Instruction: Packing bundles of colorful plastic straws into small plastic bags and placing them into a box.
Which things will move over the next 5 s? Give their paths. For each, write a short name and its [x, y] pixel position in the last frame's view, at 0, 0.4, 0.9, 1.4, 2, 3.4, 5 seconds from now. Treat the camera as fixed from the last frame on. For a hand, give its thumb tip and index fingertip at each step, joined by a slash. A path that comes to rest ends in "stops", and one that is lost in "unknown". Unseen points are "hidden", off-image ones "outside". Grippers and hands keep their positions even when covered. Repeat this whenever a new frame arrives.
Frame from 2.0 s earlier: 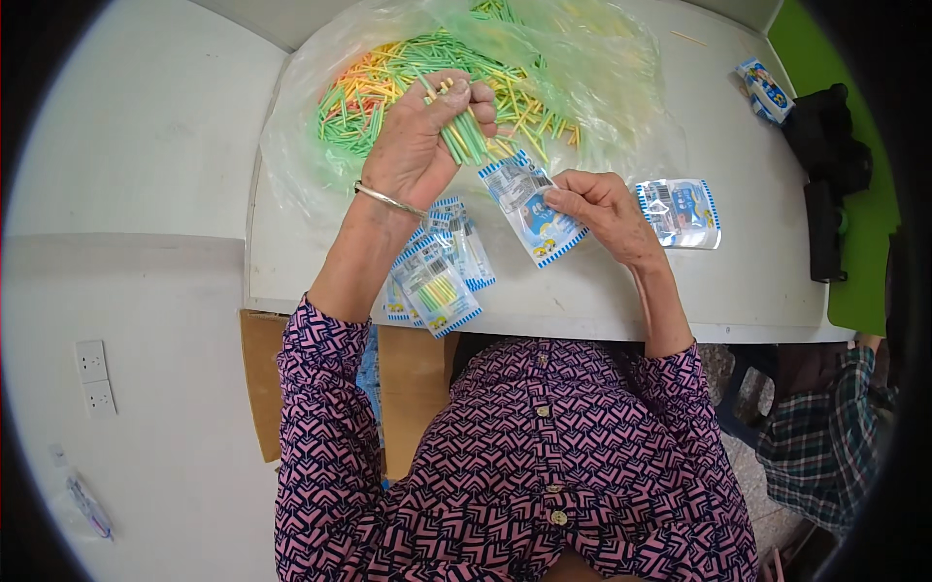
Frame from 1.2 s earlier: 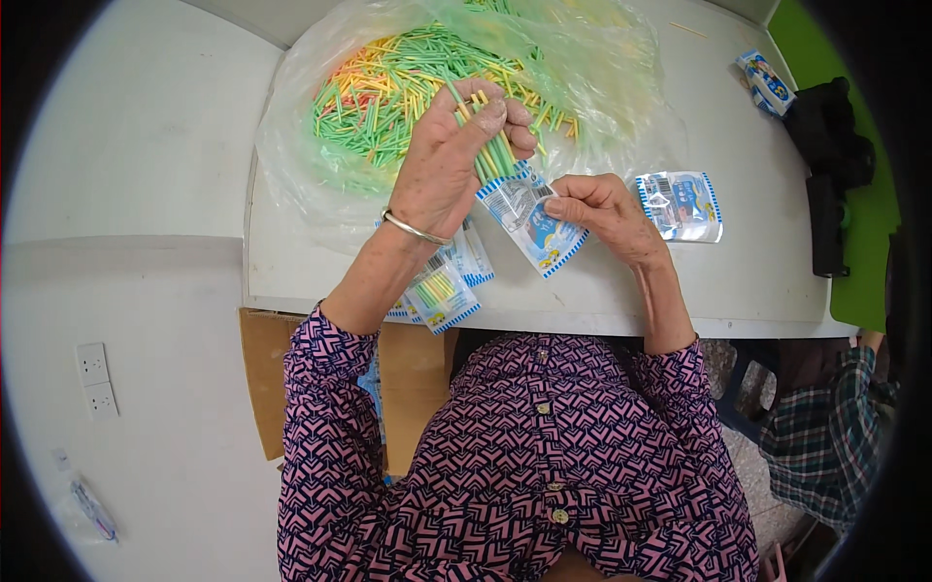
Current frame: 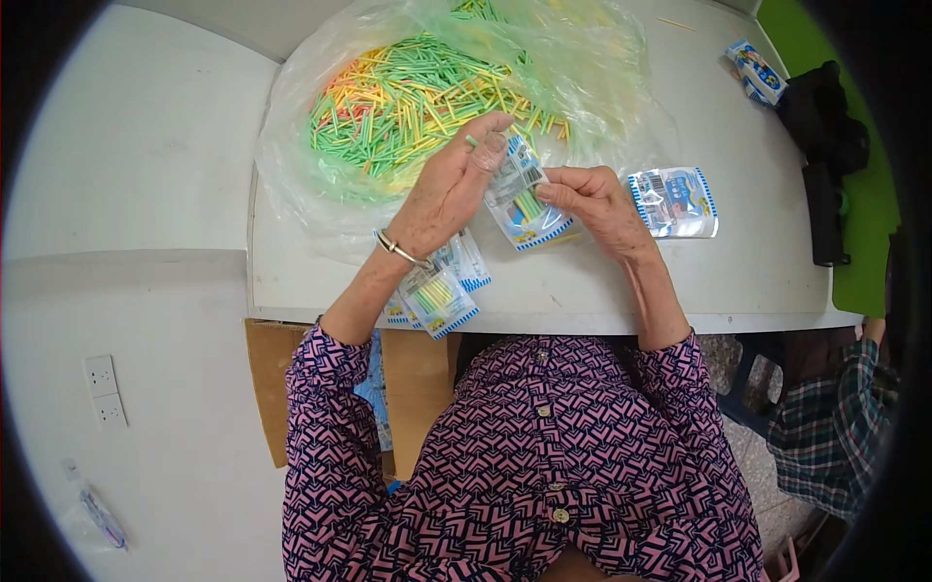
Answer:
small blue-and-white plastic pouch: [523, 194] [526, 185] [518, 178] [444, 237] [426, 275] hidden hidden
bundle of green and yellow straws: [526, 204] [527, 193] [518, 189] [450, 251] [432, 282] hidden hidden
stack of filled blue-and-white pouches: [438, 282] [438, 282] [438, 282] [438, 282] [415, 273] [430, 301] [299, 411]
left hand: [495, 138]/[510, 128] [506, 146]/[503, 126] [515, 170]/[509, 132] [443, 227]/[441, 200] [427, 294]/[379, 253] [490, 314]/[408, 256] [314, 405]/[290, 378]
right hand: [542, 191]/[526, 185] [541, 181]/[523, 172] [538, 181]/[519, 176] [492, 251]/[491, 235] [451, 275]/[469, 214] [464, 330]/[471, 216] [499, 294]/[478, 225]

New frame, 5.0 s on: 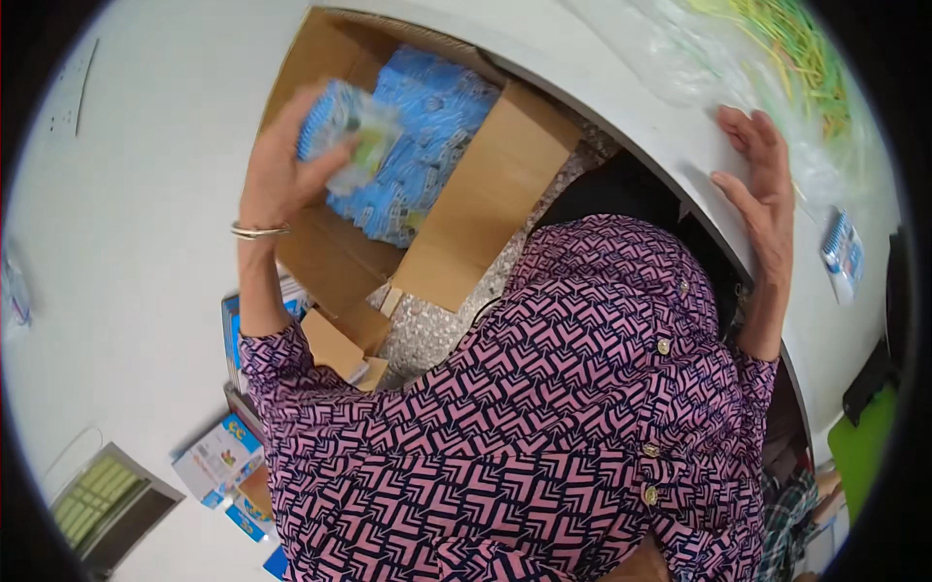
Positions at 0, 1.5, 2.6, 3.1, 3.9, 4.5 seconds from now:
small blue-and-white plastic pouch: hidden hidden [839, 256] [856, 249] [817, 188] [791, 144]
left hand: [364, 142]/[349, 88] [410, 234]/[405, 224] [378, 140]/[366, 147] [822, 213]/[833, 191] [811, 169]/[811, 164] [779, 105]/[776, 100]
right hand: [717, 174]/[746, 105] [724, 178]/[753, 119] [845, 274]/[864, 283] [854, 276]/[858, 268] [821, 205]/[826, 200] [814, 154]/[812, 161]

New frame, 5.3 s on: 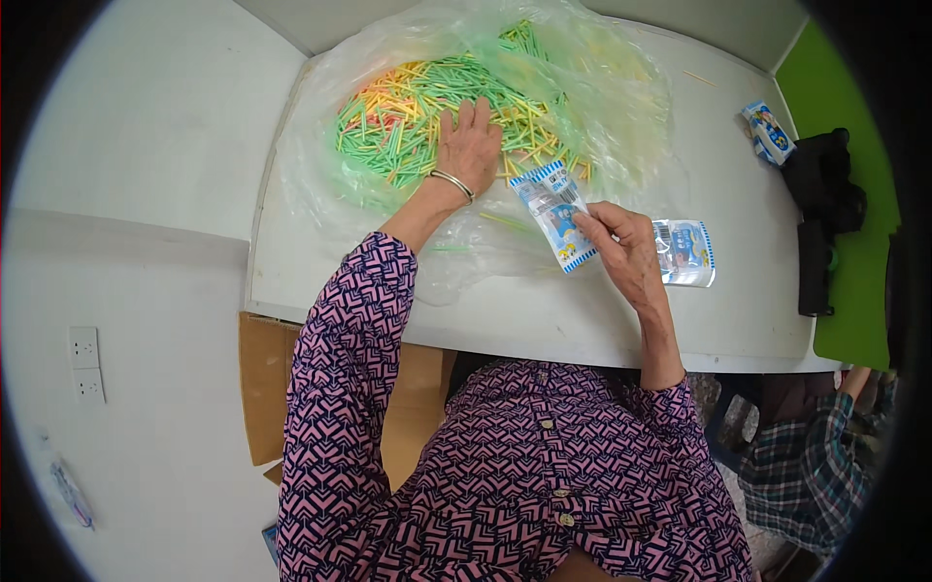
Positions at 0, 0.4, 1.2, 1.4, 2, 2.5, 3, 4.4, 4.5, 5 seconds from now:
small blue-and-white plastic pouch: [556, 217] [567, 211] [519, 125] [540, 128] [530, 203] [529, 204] [528, 192] [592, 195] [575, 198] [564, 201]
bundle of mostly green straws: hidden hidden [508, 193] [499, 186] [465, 114] [515, 183] [532, 195] [591, 202] [574, 208] [566, 210]
left hand: [489, 147]/[487, 135] [474, 159]/[476, 142] [525, 187]/[529, 199] [518, 177]/[523, 189] [474, 88]/[509, 104] [514, 148]/[530, 137] [519, 185]/[508, 127] [483, 189]/[496, 173] stops
right hand: [581, 219]/[580, 224] [587, 215]/[584, 225] [529, 139]/[511, 137] [548, 144]/[535, 145] [549, 204]/[545, 217] [551, 204]/[548, 220] [555, 194]/[542, 185] [593, 207]/[581, 210] [579, 210]/[567, 211] [569, 212]/[556, 216]

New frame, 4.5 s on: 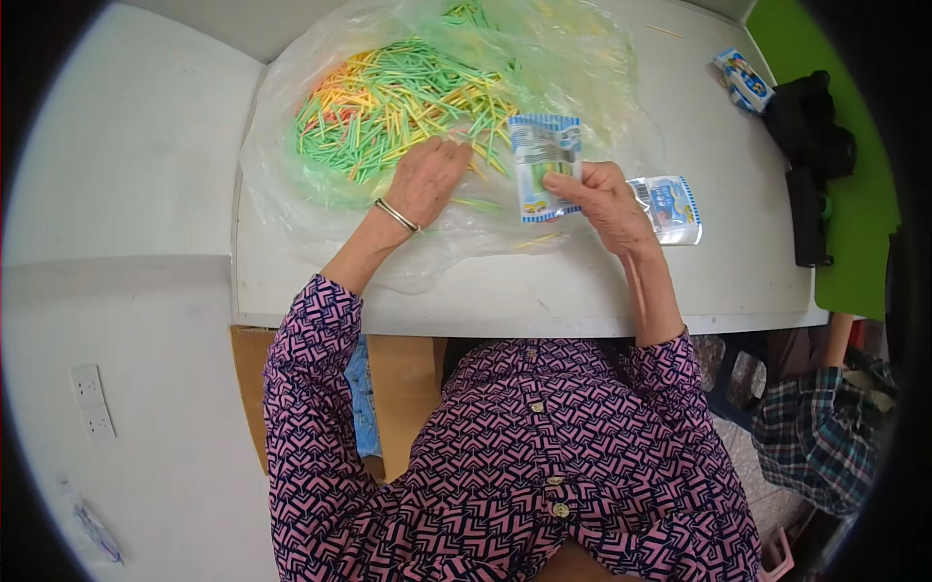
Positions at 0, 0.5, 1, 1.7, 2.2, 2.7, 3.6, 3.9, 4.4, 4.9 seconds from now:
small blue-and-white plastic pouch: [548, 167] [541, 170] [531, 186] [524, 196] [537, 222] [427, 255] [419, 254] stops
bundle of mostly green straws: [548, 178] [542, 179] [532, 196] [524, 210] [535, 233] [427, 261] stops
a few yellow straws: hidden hidden [439, 103] [513, 149] hidden hidden hidden hidden hidden hidden
small blue-and-white plastic pouch: hidden hidden hidden hidden hidden hidden [653, 203] [657, 198] [651, 193] [535, 184]
left hand: [450, 171]/[463, 149] [456, 173]/[471, 151] [438, 102]/[425, 53] [501, 147]/[509, 134] [542, 199]/[549, 138] [424, 236]/[429, 222] [397, 130]/[426, 109] [399, 140]/[414, 110] [444, 158]/[436, 114] [505, 195]/[509, 169]
right hand: [549, 179]/[538, 181] [538, 182]/[527, 187] [532, 194]/[526, 206] [526, 205]/[515, 212] [527, 210]/[516, 224] [660, 190]/[669, 155] [676, 196]/[680, 186] [679, 187]/[684, 184] [677, 184]/[682, 183] [560, 170]/[571, 174]

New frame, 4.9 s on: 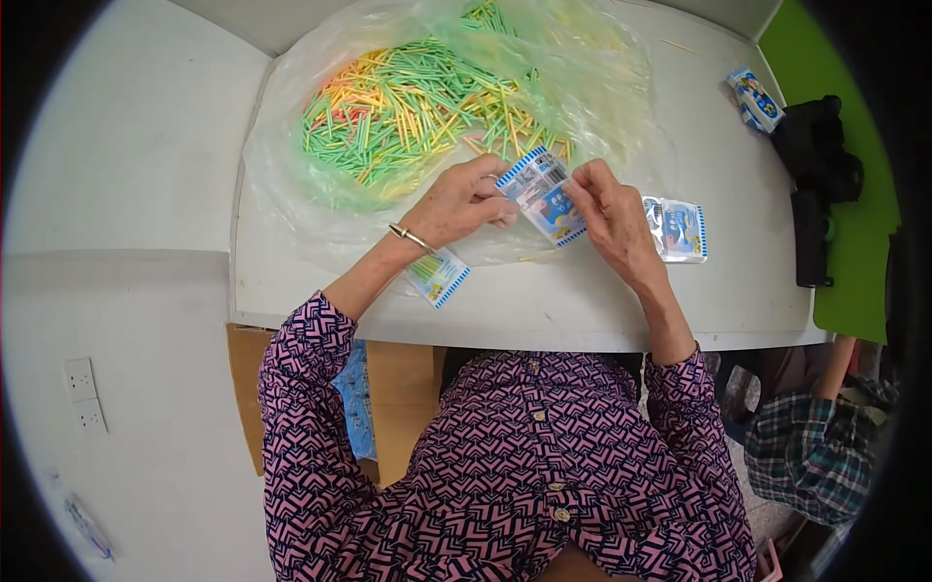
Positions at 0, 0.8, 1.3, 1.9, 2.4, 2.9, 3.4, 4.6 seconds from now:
small blue-and-white plastic pouch: [545, 196] [528, 204] [524, 203] [501, 214] [499, 219] [498, 219] [498, 216] [500, 55]
small blue-and-white plastic pouch: hidden [542, 224] [530, 223] [534, 202] stops
left hand: [514, 207]/[518, 180] [498, 166]/[507, 147] [506, 182]/[510, 172] [387, 124]/[421, 98] [413, 133]/[444, 113] [420, 119]/[432, 104] [474, 132]/[466, 98] [466, 119]/[483, 130]
right hand: [572, 184]/[582, 189] [552, 184]/[559, 186] [536, 201]/[537, 199] [523, 214]/[541, 225] [519, 217]/[541, 226] [519, 215]/[541, 225] [519, 213]/[538, 224] [501, 65]/[484, 71]

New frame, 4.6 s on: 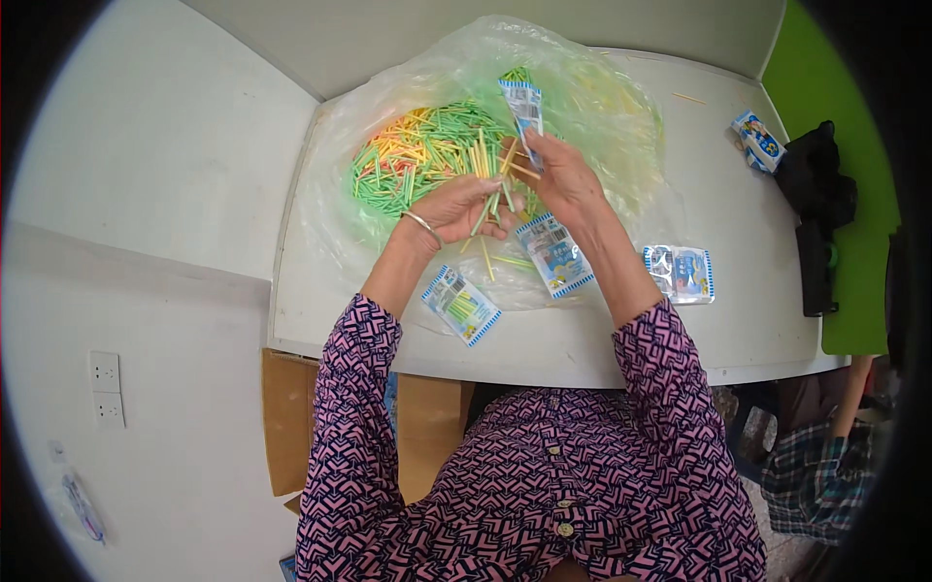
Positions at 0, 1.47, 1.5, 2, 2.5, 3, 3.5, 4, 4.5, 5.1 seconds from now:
small blue-and-white plastic pouch: [526, 119] [516, 217] [515, 217] [523, 238] [522, 226] [523, 233] [529, 231] [526, 215] [532, 207] [532, 215]
bundle of mostly yellow straws: [485, 178] [450, 139] [454, 141] [476, 165] [455, 160] [451, 149] [483, 181] [524, 213] [538, 217] [536, 226]
left hand: [497, 178]/[512, 188] [457, 119]/[492, 134] [464, 123]/[499, 140] [493, 155]/[514, 166] [471, 142]/[490, 152] [457, 131]/[486, 140] [496, 172]/[518, 178] [521, 229]/[497, 167] [498, 188]/[500, 171] [525, 197]/[528, 178]
right hand: [527, 129]/[513, 134] [535, 223]/[527, 234] [535, 224]/[527, 235] [538, 238]/[537, 249] [537, 228]/[534, 238] [539, 233]/[532, 244] [542, 230]/[530, 236] [548, 220]/[532, 218] [553, 212]/[536, 203] [544, 224]/[529, 219]

